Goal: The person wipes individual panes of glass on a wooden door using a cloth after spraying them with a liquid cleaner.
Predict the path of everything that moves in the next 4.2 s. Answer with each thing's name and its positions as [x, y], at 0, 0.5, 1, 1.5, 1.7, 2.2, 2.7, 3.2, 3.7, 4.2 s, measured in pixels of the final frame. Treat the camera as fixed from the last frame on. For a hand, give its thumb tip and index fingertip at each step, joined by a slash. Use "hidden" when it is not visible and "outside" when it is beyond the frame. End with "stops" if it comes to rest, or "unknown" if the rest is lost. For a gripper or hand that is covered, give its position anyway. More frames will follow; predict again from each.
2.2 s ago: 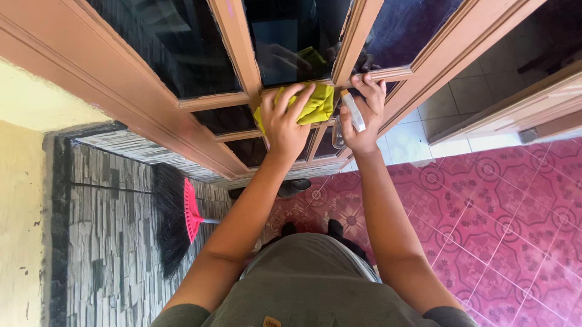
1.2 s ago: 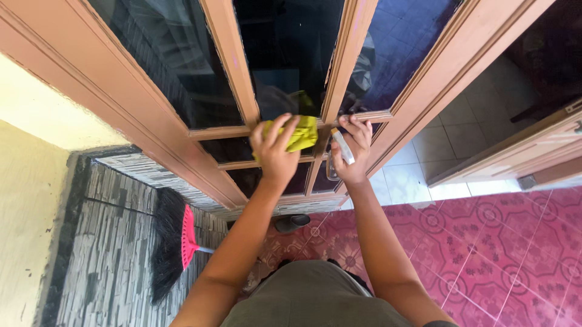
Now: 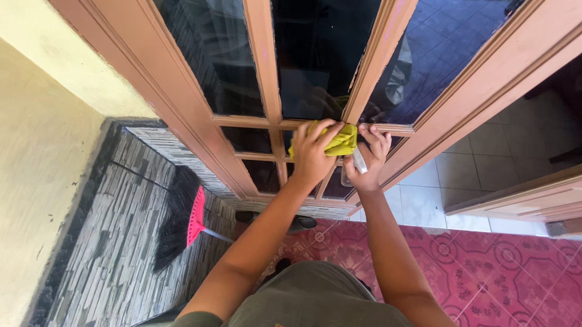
yellow cloth: [329, 139] [297, 132] [292, 132] [318, 137] [299, 135] [319, 137] [317, 136] [316, 135] [300, 133] [305, 131]
left hand: [338, 146]/[341, 125] [302, 132]/[300, 117] [297, 132]/[293, 116] [323, 143]/[331, 122] [302, 138]/[306, 119] [321, 142]/[331, 123] [321, 136]/[324, 120] [316, 138]/[323, 119] [301, 134]/[301, 116] [304, 133]/[303, 117]

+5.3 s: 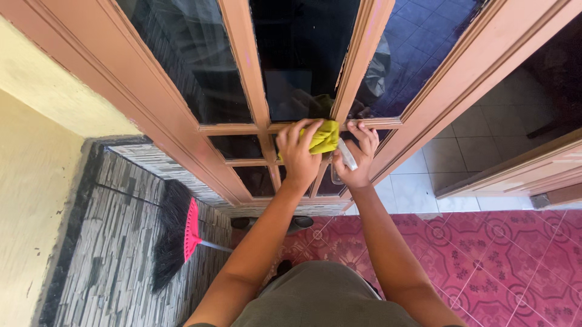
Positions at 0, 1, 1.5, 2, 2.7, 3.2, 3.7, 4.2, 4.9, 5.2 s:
yellow cloth: [316, 137] [324, 141] [308, 137] [281, 146] [305, 187] [311, 209] [306, 205] [280, 191] [291, 209] [288, 210]
clear spray bottle with white trigger head: [344, 159] [346, 160] [346, 156] [348, 156] [336, 170] [324, 172] [305, 167] [256, 168] [256, 187] [259, 183]
left hand: [318, 141]/[320, 122] [327, 144]/[330, 124] [310, 140]/[314, 119] [280, 147]/[276, 132] [309, 184]/[313, 166] [320, 207]/[328, 191] [310, 195]/[302, 165] [278, 179]/[251, 166] [271, 202]/[269, 189] [287, 204]/[270, 185]
right hand: [335, 150]/[339, 143] [336, 151]/[342, 142] [339, 149]/[341, 144] [340, 148]/[342, 141] [326, 161]/[325, 160] [313, 179]/[316, 153] [302, 166]/[303, 149] [276, 208]/[277, 163] [292, 202]/[281, 186] [287, 205]/[279, 189]

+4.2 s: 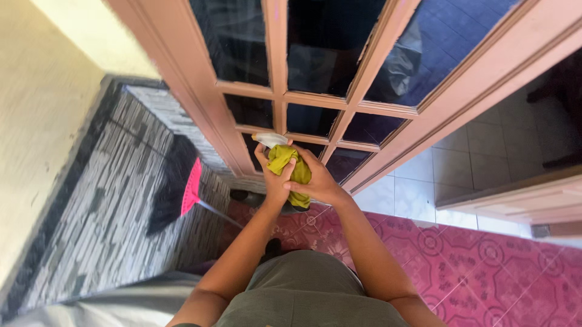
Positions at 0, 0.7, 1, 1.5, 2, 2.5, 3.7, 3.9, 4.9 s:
yellow cloth: [291, 171] [297, 190] [295, 191] [292, 188] [274, 184] [231, 147] [256, 124] [257, 128] [254, 131]
clear spray bottle with white trigger head: [273, 144] [268, 162] [272, 159] [280, 153] [301, 168] [290, 166] [300, 164] [300, 159] [300, 158]
left hand: [291, 158]/[268, 141] [279, 180]/[280, 168] [295, 185]/[282, 163] [283, 173]/[285, 156] [280, 170]/[276, 146] [231, 136]/[220, 126] [257, 129]/[247, 116] [259, 133]/[250, 120] [256, 134]/[244, 123]
right hand: [284, 185]/[294, 143] [300, 184]/[292, 167] [295, 186]/[290, 170] [297, 165]/[280, 153] [296, 163]/[288, 163] [287, 157]/[282, 160] [290, 160]/[289, 158] [292, 154]/[291, 150] [294, 159]/[293, 154]

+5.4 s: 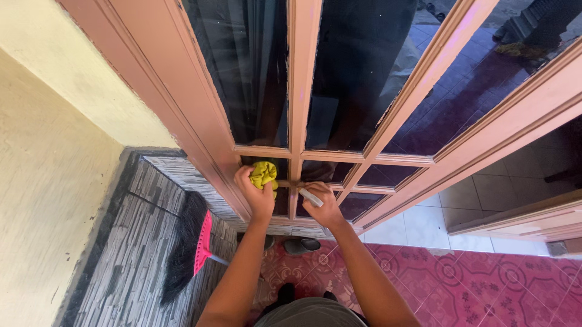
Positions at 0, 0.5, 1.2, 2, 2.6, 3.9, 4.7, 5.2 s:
yellow cloth: [264, 176] [261, 170] [266, 174] [266, 167] [264, 167] [264, 172] [277, 172] [272, 175]
left hand: [266, 178]/[253, 169] [262, 171]/[249, 161] [267, 176]/[255, 165] [267, 169]/[255, 160] [266, 167]/[253, 158] [264, 170]/[249, 161] [276, 169]/[261, 162] [270, 170]/[253, 165]

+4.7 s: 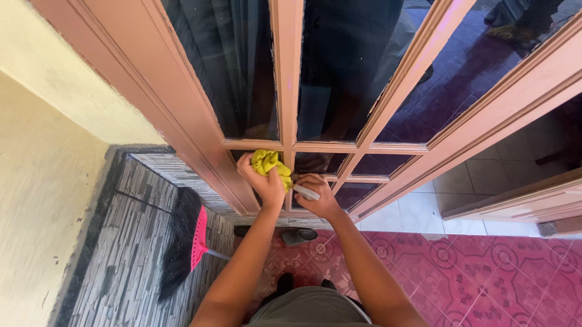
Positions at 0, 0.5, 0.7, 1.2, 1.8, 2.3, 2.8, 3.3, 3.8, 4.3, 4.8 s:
yellow cloth: [270, 167] [265, 171] [267, 169] [262, 171] [260, 173] [263, 174] [264, 169] [262, 167] [272, 167] [265, 170] [263, 170]
left hand: [269, 164]/[254, 157] [263, 165]/[246, 161] [264, 162]/[248, 156] [257, 164]/[239, 159] [259, 168]/[243, 163] [263, 170]/[248, 164] [263, 167]/[248, 159] [263, 166]/[246, 157] [274, 170]/[259, 159] [266, 167]/[250, 161] [261, 168]/[244, 162]

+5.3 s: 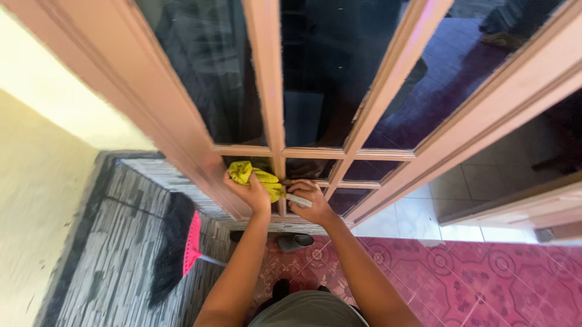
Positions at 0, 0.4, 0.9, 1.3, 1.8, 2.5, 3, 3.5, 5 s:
yellow cloth: [255, 178] [257, 174] [256, 175] [259, 177] [260, 174] [258, 175] [247, 171] [271, 173] [256, 170]
left hand: [252, 173]/[233, 167] [257, 170]/[238, 164] [257, 170]/[238, 166] [258, 171]/[237, 166] [261, 170]/[242, 164] [261, 174]/[242, 165] [248, 170]/[229, 161] [276, 174]/[258, 164] [259, 173]/[241, 162]

